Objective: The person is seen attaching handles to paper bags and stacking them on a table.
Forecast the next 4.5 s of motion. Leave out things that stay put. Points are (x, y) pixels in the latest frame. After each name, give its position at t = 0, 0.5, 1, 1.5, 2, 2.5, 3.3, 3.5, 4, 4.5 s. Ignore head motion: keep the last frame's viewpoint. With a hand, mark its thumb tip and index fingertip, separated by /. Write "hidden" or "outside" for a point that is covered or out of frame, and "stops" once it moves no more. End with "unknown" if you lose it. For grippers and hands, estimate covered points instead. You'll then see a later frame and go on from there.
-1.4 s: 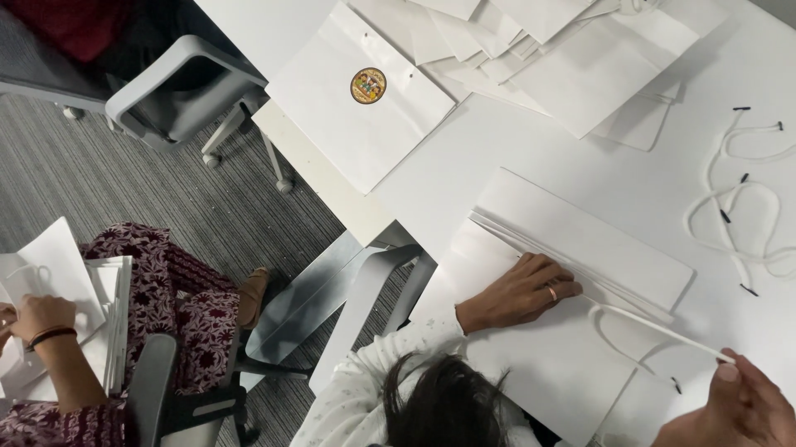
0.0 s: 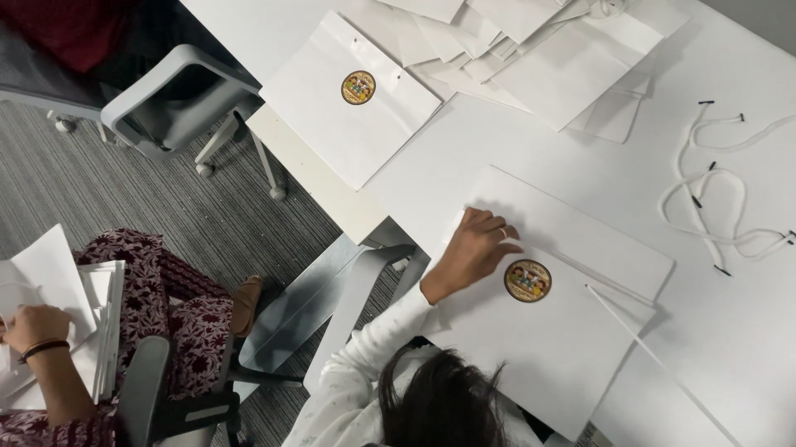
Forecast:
white paper bag with round logo: (553, 304) (587, 350) (594, 355) (585, 361) (585, 361) (576, 318) (580, 327) (587, 329) (589, 342) (589, 355)
white cord handle with black tips: hidden (624, 363) (625, 381) (616, 390) (588, 385) (652, 377) (612, 404) stops
white cord handle with black tips: (709, 230) (709, 230) (709, 230) (709, 230) (709, 230) (709, 230) (757, 256) outside (749, 302) (743, 308)
left hand: (518, 254)/(515, 244) (555, 309)/(550, 304) (547, 316)/(552, 311) (533, 302)/(548, 308) (539, 288)/(546, 285) (539, 286)/(537, 271) (534, 328)/(547, 302) (544, 339)/(559, 311) (570, 346)/(602, 311) (548, 336)/(603, 340)

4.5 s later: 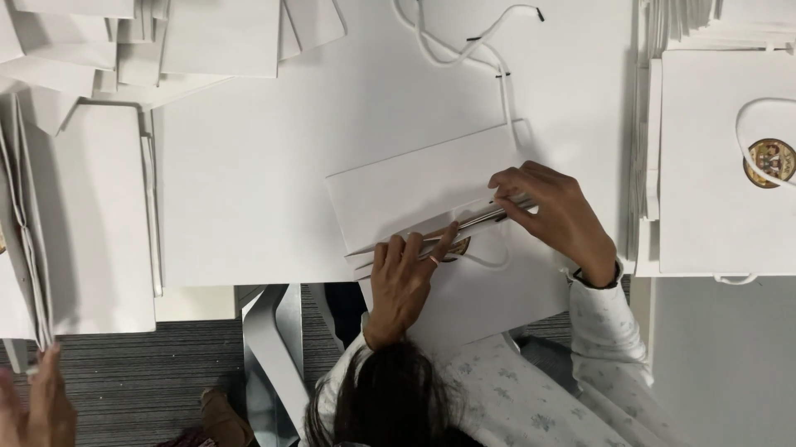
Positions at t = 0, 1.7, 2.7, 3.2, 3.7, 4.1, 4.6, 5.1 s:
white paper bag with round logo: (454, 242) (449, 239) (456, 233) (459, 232) (460, 230) (458, 233) (496, 240) (480, 233)
white cord handle with black tips: (507, 112) hidden (458, 160) (460, 165) (475, 192) (482, 197) (495, 196) (495, 196)
left hand: (419, 253)/(452, 223) (420, 255)/(451, 234) (431, 273)/(449, 259) (433, 274)/(444, 260) (431, 270)/(447, 251) (429, 271)/(449, 252) (415, 252)/(418, 233) (366, 234)/(355, 224)

